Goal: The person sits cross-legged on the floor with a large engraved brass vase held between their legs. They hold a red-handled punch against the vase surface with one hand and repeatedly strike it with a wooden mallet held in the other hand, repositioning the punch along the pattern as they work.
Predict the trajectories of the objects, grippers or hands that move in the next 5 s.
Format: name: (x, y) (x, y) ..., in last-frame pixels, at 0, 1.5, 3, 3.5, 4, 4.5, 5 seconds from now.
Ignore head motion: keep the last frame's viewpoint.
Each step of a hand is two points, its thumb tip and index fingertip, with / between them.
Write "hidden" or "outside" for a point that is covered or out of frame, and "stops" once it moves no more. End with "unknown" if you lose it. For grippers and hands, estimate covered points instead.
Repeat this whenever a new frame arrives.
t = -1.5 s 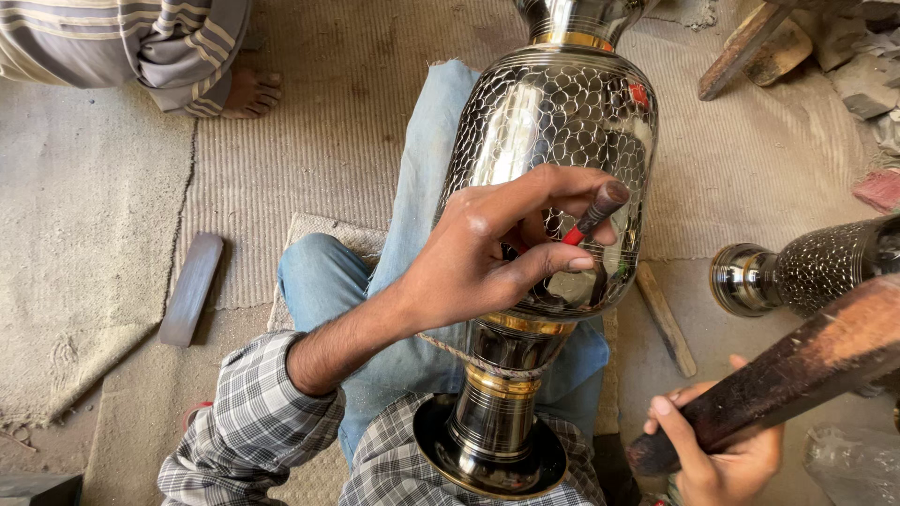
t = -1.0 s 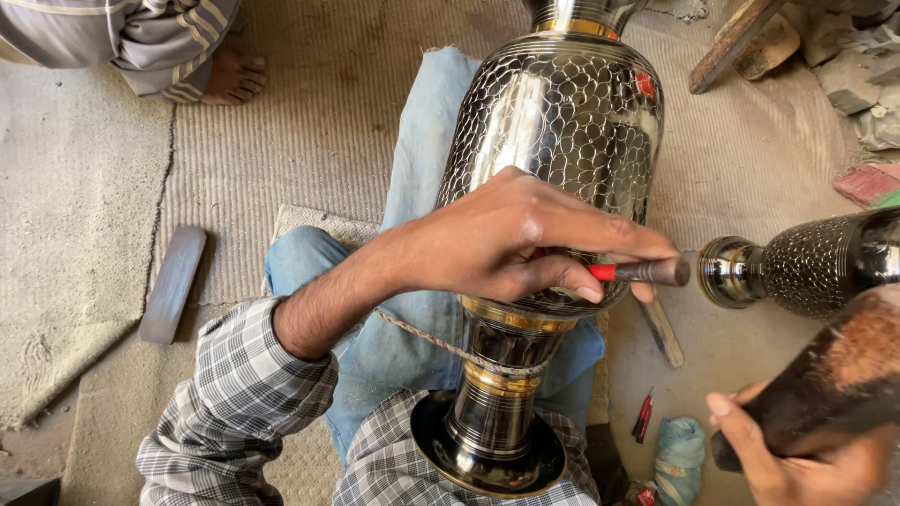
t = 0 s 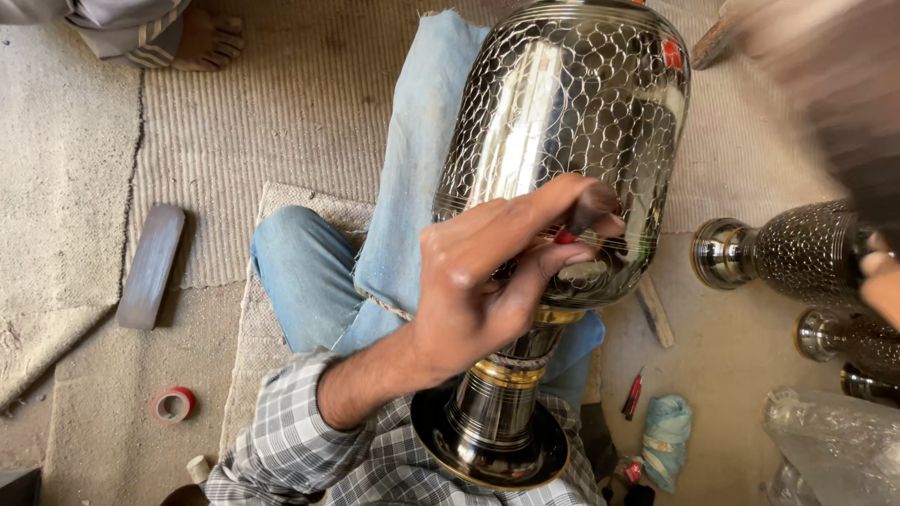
red-handled metal punch: (582, 218) (673, 229) (729, 351) (731, 277) (650, 254) (590, 249) (697, 246)
dark wooden mallet: (837, 105) (788, 204) (813, 407) (895, 342) (778, 232) (707, 185) (809, 190)
left hand: (581, 245)/(592, 179) (660, 249)/(694, 192) (691, 339)/(786, 368) (648, 270)/(740, 250) (648, 262)/(672, 217) (623, 255)/(603, 238) (696, 257)/(701, 202)
right hand: (789, 224)/(805, 216) (867, 266)/(879, 259) (790, 356)/(801, 368) (821, 337)/(844, 340) (837, 247)/(861, 244) (839, 182)/(863, 173) (800, 161)/(824, 152)

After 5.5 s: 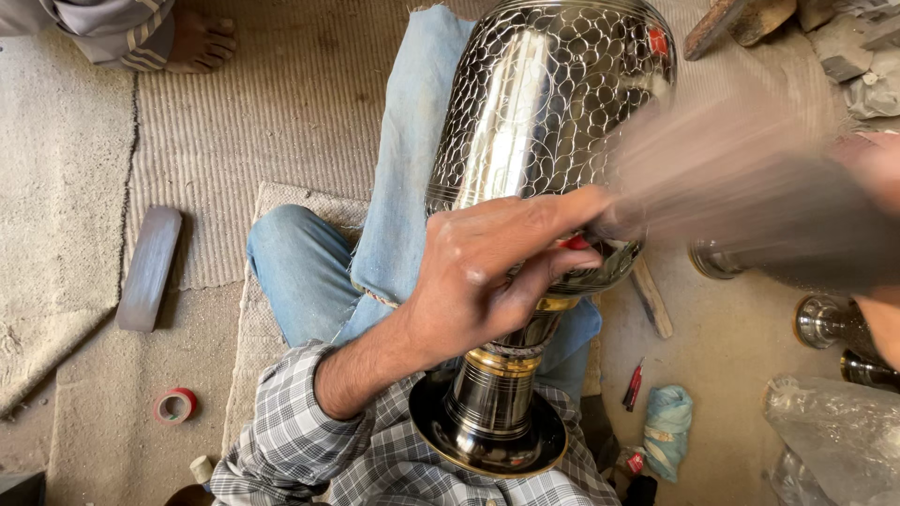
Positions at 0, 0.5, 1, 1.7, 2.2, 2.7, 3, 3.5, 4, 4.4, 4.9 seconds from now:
red-handled metal punch: (591, 233) (614, 258) (631, 314) (617, 363) (605, 258) (594, 276) hidden hidden hidden (718, 285) (685, 251)
dark wooden mallet: (759, 197) (842, 186) (773, 328) (800, 434) (814, 282) (770, 238) (702, 273) (679, 253) (733, 243) outside (876, 345)
left hand: (588, 257)/(599, 202) (589, 284)/(613, 234) (556, 291)/(658, 293) (575, 339)/(655, 363) (604, 277)/(621, 228) (569, 273)/(600, 247) (549, 283)/(556, 277) (546, 276)/(499, 241) (588, 280)/(594, 259) (656, 283)/(745, 263) (649, 287)/(694, 228)
right hand: (794, 262)/(817, 258) (798, 319)/(826, 319) (786, 354)/(822, 351) (723, 357)/(775, 364) (761, 323)/(777, 319) (842, 294)/(846, 274) (816, 299)/(812, 280) (810, 284)/(800, 269) (855, 279)/(835, 268) (873, 322)/(855, 295) (857, 375)/(882, 337)

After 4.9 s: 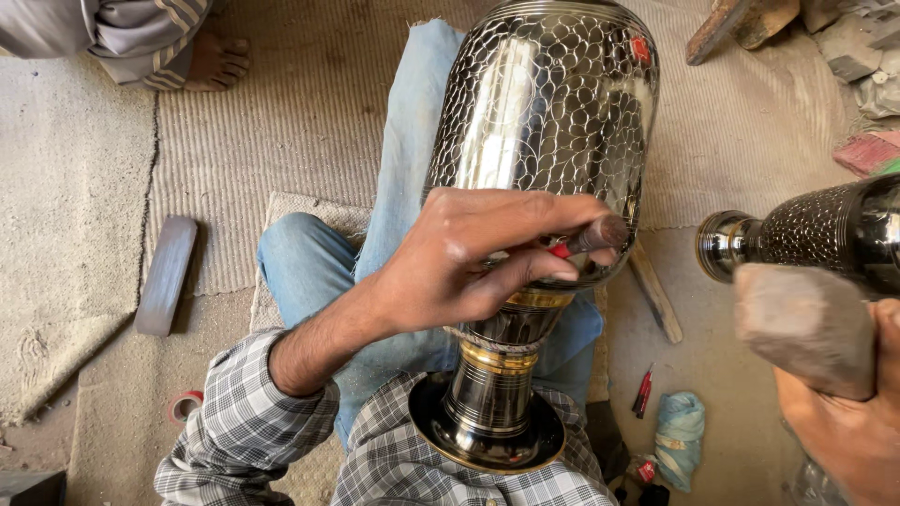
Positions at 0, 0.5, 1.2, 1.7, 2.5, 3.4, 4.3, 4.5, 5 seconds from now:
red-handled metal punch: (588, 239) (562, 294) (512, 259) (553, 274) (348, 428) (703, 135) (691, 87) (687, 99) (726, 138)
dark wooden mallet: (810, 330) (772, 343) (731, 298) (722, 300) (709, 386) (802, 311) (804, 164) (747, 197) (866, 241)
left hand: (565, 271)/(589, 219) (493, 276)/(551, 260) (501, 259)/(511, 239) (518, 267)/(561, 246) (341, 471)/(316, 463) (661, 186)/(729, 99) (655, 147)/(724, 20) (657, 152)/(722, 30) (668, 184)/(787, 99)
right hand: (793, 358)/(815, 322) (789, 354)/(838, 312) (792, 316)/(856, 255) (778, 335)/outside (588, 343)/(688, 327) (677, 344)/(705, 342) (804, 238)/(842, 189) (802, 246)/(828, 186) (760, 307)/(807, 284)

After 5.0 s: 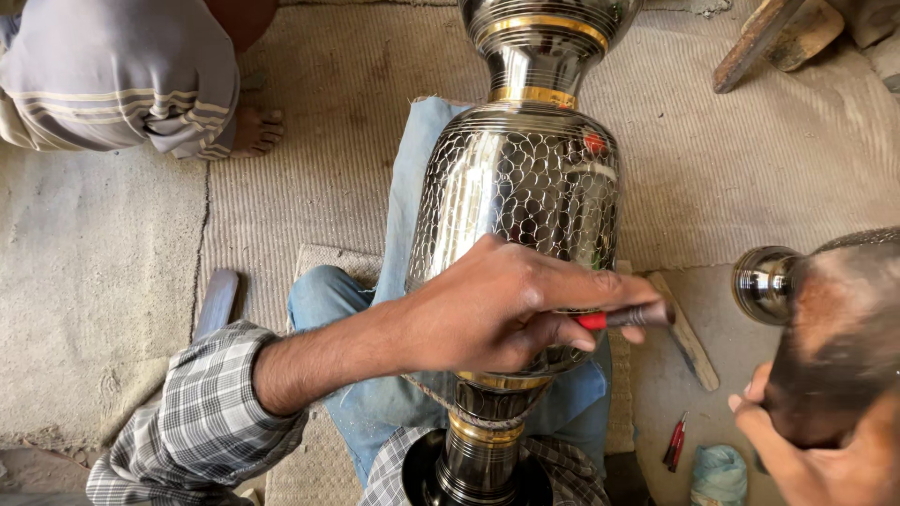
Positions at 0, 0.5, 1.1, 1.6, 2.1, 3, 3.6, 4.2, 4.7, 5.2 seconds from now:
red-handled metal punch: (622, 318) (628, 349) (623, 373) (614, 316) (569, 280) (487, 291) (580, 331) (590, 357) (597, 408) (586, 421)
dark wooden mallet: (837, 351) (767, 387) (735, 418) (841, 438) (818, 283) (684, 230) (805, 349) (889, 440) (820, 491) (731, 460)
left hand: (585, 343)/(658, 301) (582, 367)/(660, 330) (593, 376)/(677, 367) (550, 319)/(641, 289) (543, 306)/(577, 242) (507, 300)/(477, 256) (557, 350)/(592, 299) (531, 358)/(605, 324) (535, 388)/(637, 401) (550, 395)/(630, 420)
right hand: (738, 404)/(780, 388) (712, 425)/(766, 405) (694, 435)/(749, 421) (776, 400)/(809, 414) (777, 353)/(802, 355) (779, 264)/(799, 259) (816, 401)/(844, 406) (814, 417)/(847, 429) (711, 433)/(750, 441) (693, 422)/(730, 424)

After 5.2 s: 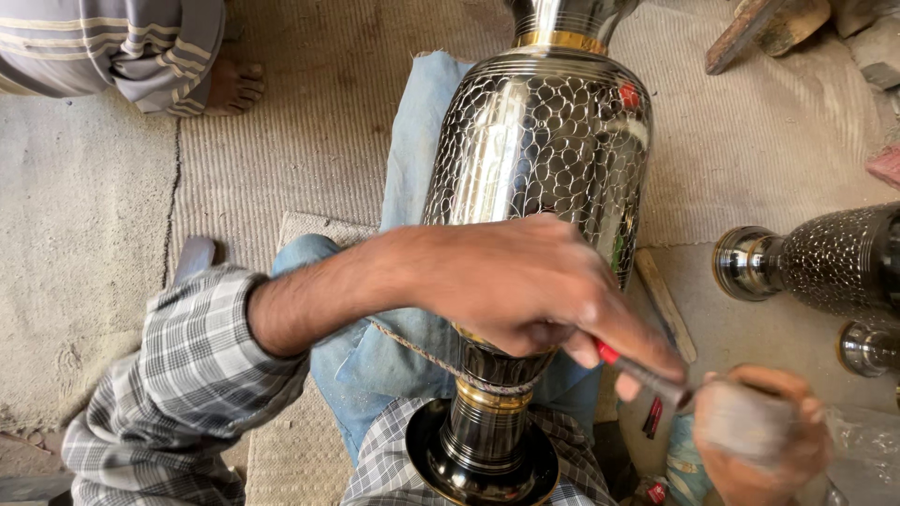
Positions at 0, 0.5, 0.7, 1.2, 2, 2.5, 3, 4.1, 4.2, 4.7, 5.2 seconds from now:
red-handled metal punch: (641, 372) (625, 254) (613, 246) (564, 248) (478, 289) (531, 282) (573, 282) (630, 388) (626, 402) (684, 373) (648, 396)
dark wooden mallet: (745, 419) (864, 366) (877, 239) (736, 208) (630, 172) (708, 240) (830, 155) (813, 460) (808, 481) (738, 504) (736, 440)
left hand: (598, 349)/(694, 368) (569, 276)/(650, 209) (570, 281)/(619, 208) (555, 273)/(559, 216) (518, 300)/(465, 275) (541, 294)/(531, 241) (565, 310)/(578, 255) (588, 389)/(669, 389) (582, 391)/(659, 400) (636, 371)/(717, 380) (599, 402)/(702, 414)
right hand: (707, 384)/(746, 384) (803, 342)/(838, 349) (801, 323)/(836, 320) (834, 249)/(852, 243) (739, 125)/(696, 107) (682, 164)/(676, 144) (796, 250)/(806, 247) (698, 395)/(727, 412) (685, 403)/(733, 414) (627, 417)/(664, 426) (625, 423)/(667, 418)

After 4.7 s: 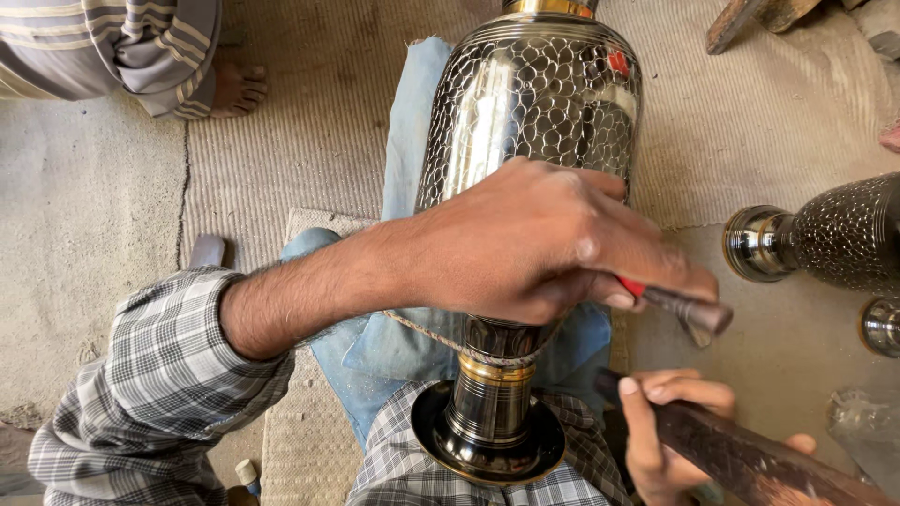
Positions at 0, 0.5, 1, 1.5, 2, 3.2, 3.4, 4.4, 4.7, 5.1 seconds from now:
red-handled metal punch: (671, 301) (642, 338) (637, 341) (525, 212) (476, 252) (618, 306) (631, 328) (646, 343) (646, 339) (645, 328)
dark wooden mallet: (745, 458) (743, 399) (799, 443) (813, 338) (701, 160) (759, 324) (837, 432) (778, 453) (791, 419) (813, 411)
left hand: (625, 305)/(702, 301) (595, 349)/(696, 350) (593, 350)/(683, 350) (547, 248)/(539, 181) (513, 267)/(465, 234) (560, 297)/(624, 284) (567, 303)/(656, 303) (601, 350)/(690, 348) (602, 340)/(686, 332) (562, 304)/(673, 304)
right hand: (632, 380)/(669, 386) (631, 389)/(673, 382) (687, 394)/(763, 405) (708, 355)/(808, 347) (764, 267)/(797, 201) (784, 387)/(801, 384) (767, 395)/(789, 408) (694, 400)/(751, 406) (699, 377)/(769, 379) (730, 365)/(786, 360)

